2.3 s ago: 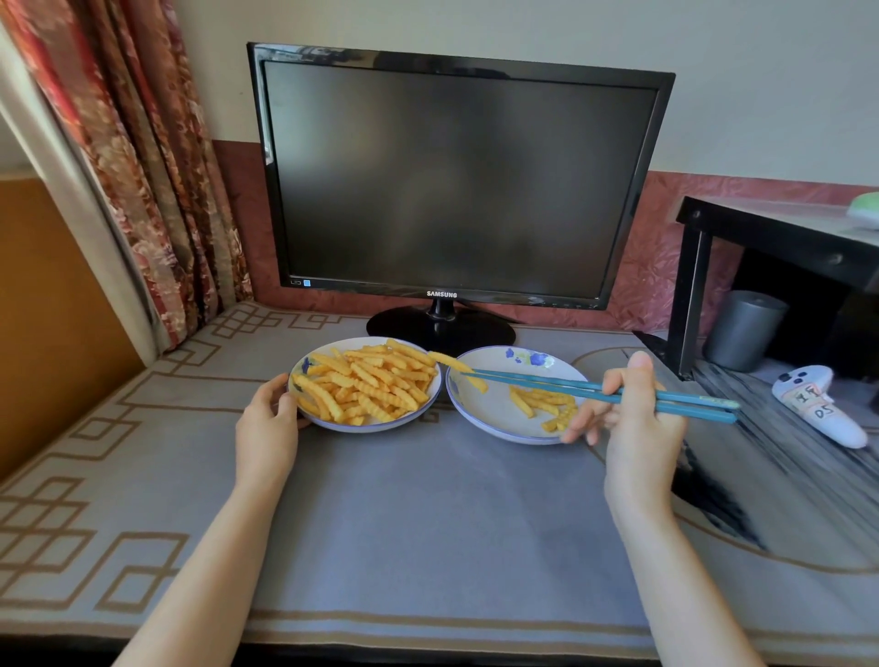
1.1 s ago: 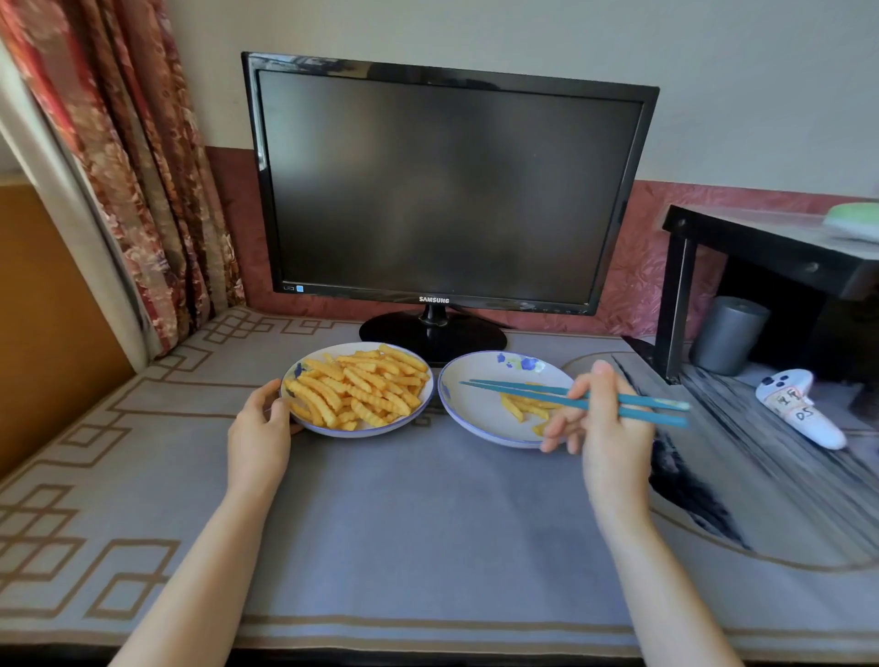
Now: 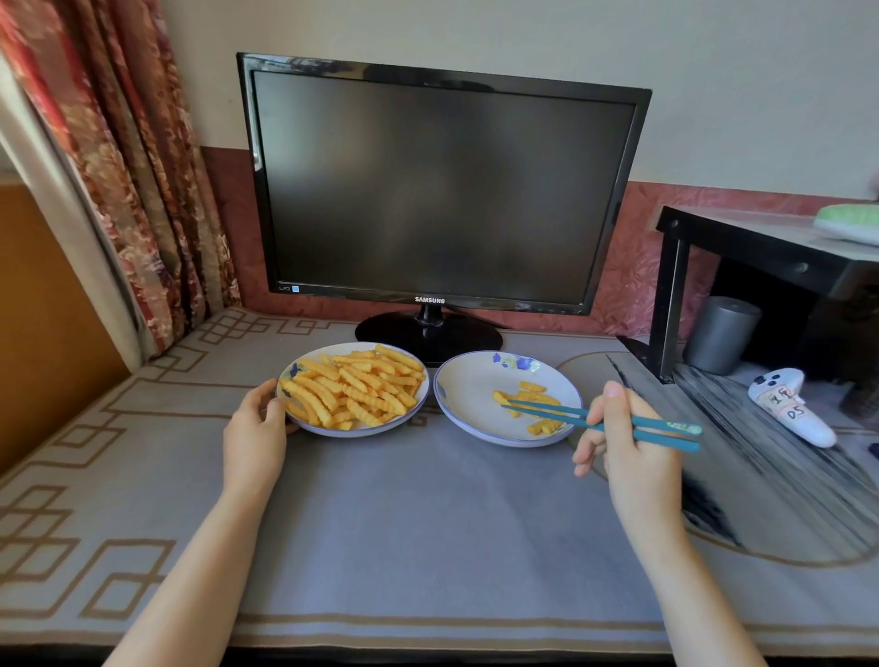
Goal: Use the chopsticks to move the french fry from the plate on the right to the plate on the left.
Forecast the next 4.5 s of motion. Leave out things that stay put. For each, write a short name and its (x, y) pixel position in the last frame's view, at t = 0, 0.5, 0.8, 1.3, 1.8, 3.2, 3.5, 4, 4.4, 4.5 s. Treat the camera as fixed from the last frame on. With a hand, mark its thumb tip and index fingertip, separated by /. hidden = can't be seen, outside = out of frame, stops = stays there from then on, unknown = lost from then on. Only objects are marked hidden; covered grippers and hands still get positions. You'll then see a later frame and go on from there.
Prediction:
pair of teal chopsticks: (602, 421) (597, 410) (504, 375) (494, 372) (620, 406) (415, 347) (434, 356) (604, 384) (610, 397) (609, 397)
crinkle-cut french fry: (507, 404) (481, 392) (387, 362) (368, 357) hidden hidden hidden hidden hidden hidden
crinkle-cut french fry: hidden hidden hidden hidden (511, 399) (335, 349) (334, 359) hidden hidden hidden
right hand: (613, 386)/(593, 426) (620, 373)/(592, 408) (530, 338)/(508, 376) (519, 339)/(499, 374) (646, 372)/(620, 404) (436, 313)/(416, 347) (454, 325)/(436, 357) (627, 350)/(603, 380) (629, 362)/(609, 397) (627, 361)/(605, 397)

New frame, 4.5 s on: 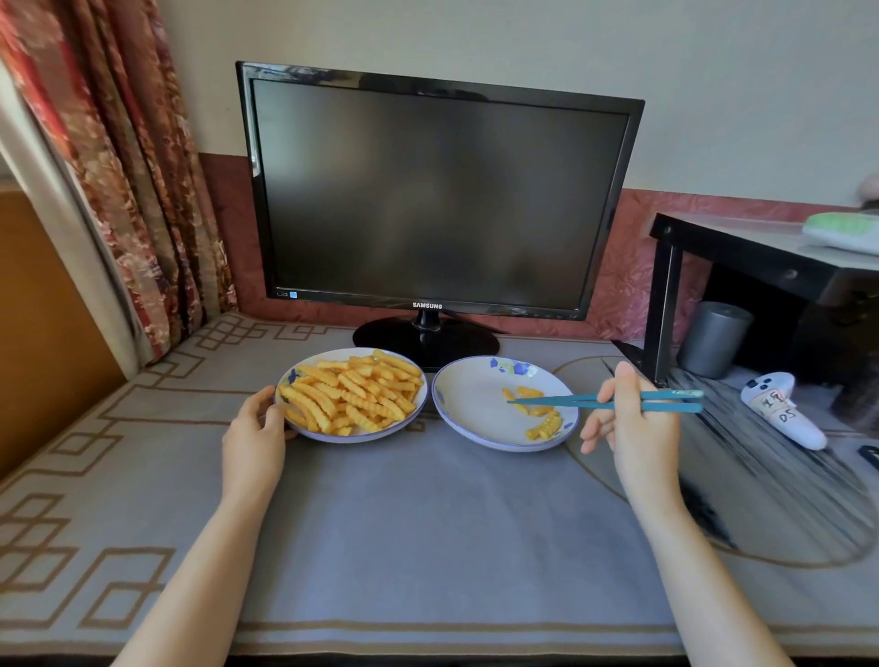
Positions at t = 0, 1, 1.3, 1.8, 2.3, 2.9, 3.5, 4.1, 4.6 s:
pair of teal chopsticks: (606, 402) (477, 360) (564, 378) (617, 398) (605, 391) (472, 365) (603, 396) (637, 405) (544, 368)
crinkle-cut french fry: (514, 400) (381, 357) hidden hidden hidden hidden hidden hidden hidden
crinkle-cut french fry: (529, 392) (529, 392) (529, 392) (529, 391) (508, 375) (378, 358) hidden hidden hidden
crinkle-cut french fry: hidden hidden (538, 401) (538, 401) (538, 401) (538, 401) (538, 401) (541, 401) (429, 354)
right hand: (623, 366)/(602, 402) (497, 331)/(477, 361) (583, 347)/(561, 376) (634, 369)/(607, 396) (628, 361)/(599, 391) (494, 338)/(472, 366) (624, 364)/(601, 394) (659, 368)/(632, 402) (569, 335)/(541, 368)

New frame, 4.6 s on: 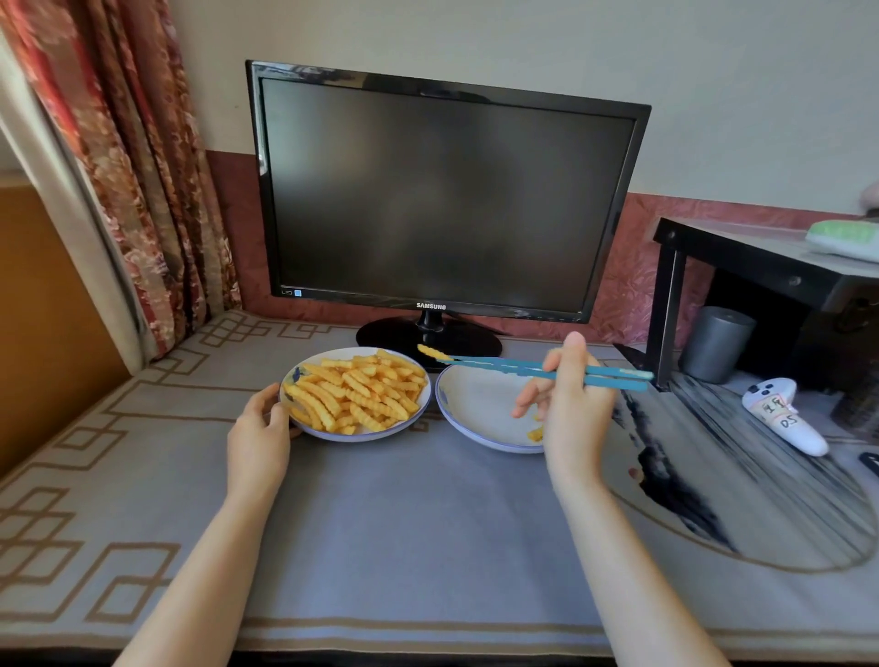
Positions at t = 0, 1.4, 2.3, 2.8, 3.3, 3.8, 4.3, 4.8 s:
pair of teal chopsticks: (549, 370) (648, 401) (620, 410) (605, 403) (622, 389) (627, 381) (598, 376) (456, 365)
short crinkle-cut french fry: (545, 414) (545, 414) (541, 403) (530, 397) (529, 397) (527, 394) (481, 371) (359, 361)
right hand: (575, 338)/(546, 370) (668, 361)/(645, 396) (634, 377)/(612, 410) (625, 372)/(603, 402) (647, 356)/(618, 387) (651, 348)/(625, 378) (630, 346)/(606, 374) (485, 330)/(462, 365)

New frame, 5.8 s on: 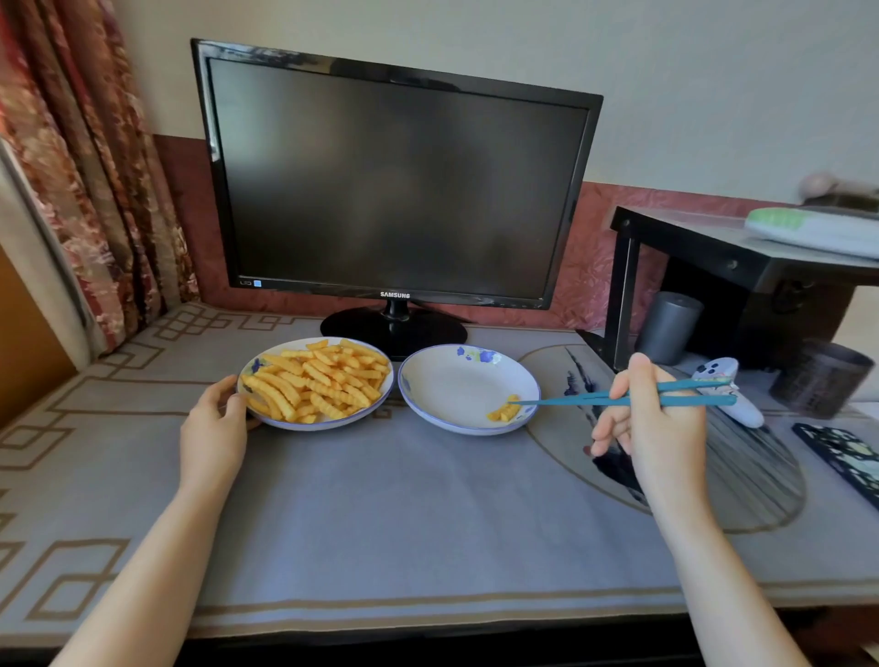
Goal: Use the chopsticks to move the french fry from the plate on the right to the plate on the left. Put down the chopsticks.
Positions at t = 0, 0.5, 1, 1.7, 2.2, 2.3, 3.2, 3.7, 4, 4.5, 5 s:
pair of teal chopsticks: (622, 397) (570, 397) (562, 395) (429, 334) (397, 336) (406, 334) (581, 409) (577, 402) (576, 411) (594, 436) (596, 456)
small bunch of french fries: (505, 411) (477, 402) (466, 401) (344, 335) (335, 342) stops
left hand: (236, 394)/(241, 376) (236, 394)/(240, 376) (236, 395)/(239, 377) (235, 394)/(240, 376) (235, 395)/(241, 375) (235, 394)/(241, 375) (191, 391)/(188, 363) (524, 395)/(530, 409) (539, 382)/(547, 390) (577, 398)/(582, 400) (597, 450)/(581, 440)
right hand: (639, 358)/(618, 397) (590, 363)/(569, 396) (584, 360)/(561, 395) (460, 304)/(437, 336) (418, 308)/(397, 337) (427, 306)/(406, 335) (614, 390)/(587, 409) (614, 384)/(583, 406) (600, 393)/(579, 410) (629, 484)/(626, 478) (623, 489)/(623, 497)

